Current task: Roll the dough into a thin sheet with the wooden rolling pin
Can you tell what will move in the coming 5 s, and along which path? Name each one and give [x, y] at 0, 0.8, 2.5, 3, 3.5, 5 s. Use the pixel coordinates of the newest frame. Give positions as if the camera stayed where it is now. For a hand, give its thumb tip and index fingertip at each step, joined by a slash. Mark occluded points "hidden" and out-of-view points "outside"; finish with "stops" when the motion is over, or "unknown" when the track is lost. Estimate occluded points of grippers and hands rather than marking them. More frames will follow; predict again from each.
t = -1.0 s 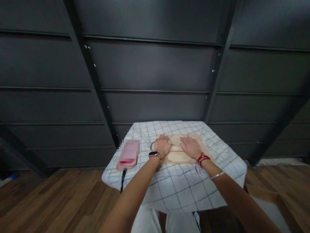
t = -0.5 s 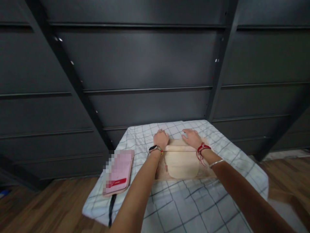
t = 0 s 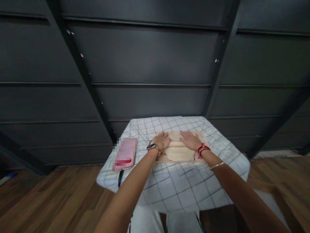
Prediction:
wooden rolling pin: [177, 144] [177, 141] [177, 138] [176, 138] [177, 144] [175, 150]
right hand: [180, 139]/[180, 133] [181, 136]/[182, 135] [180, 133]/[181, 135] [181, 134]/[179, 134] [183, 145]/[180, 141] [183, 155]/[183, 152]

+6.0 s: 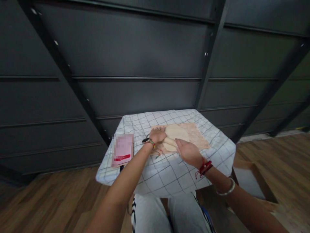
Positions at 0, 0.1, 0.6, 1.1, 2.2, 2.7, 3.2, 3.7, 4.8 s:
right hand: [178, 148]/[175, 141] [179, 148]/[175, 141] [180, 149]/[173, 142] [175, 149]/[173, 141] [176, 144]/[173, 141] [175, 143]/[173, 140] [173, 147]/[172, 141] [172, 145]/[169, 141] [172, 141]/[169, 139]

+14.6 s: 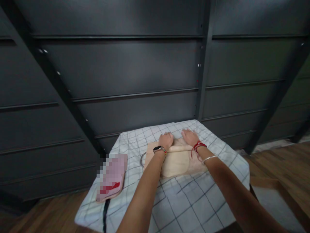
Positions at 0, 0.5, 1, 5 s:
wooden rolling pin: [179, 148] [180, 151] [180, 162] [183, 160]
right hand: [182, 133]/[181, 132] [181, 141]/[181, 141] [187, 164]/[188, 158] [190, 160]/[189, 158]

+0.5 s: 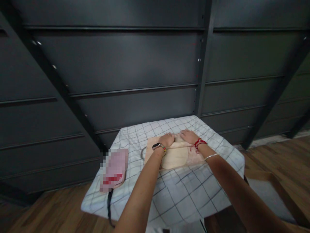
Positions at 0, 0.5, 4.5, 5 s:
wooden rolling pin: [179, 145] [179, 155] [182, 153] [180, 150]
right hand: [180, 136]/[180, 136] [186, 157]/[186, 151] [188, 154]/[187, 152] [186, 147]/[186, 147]

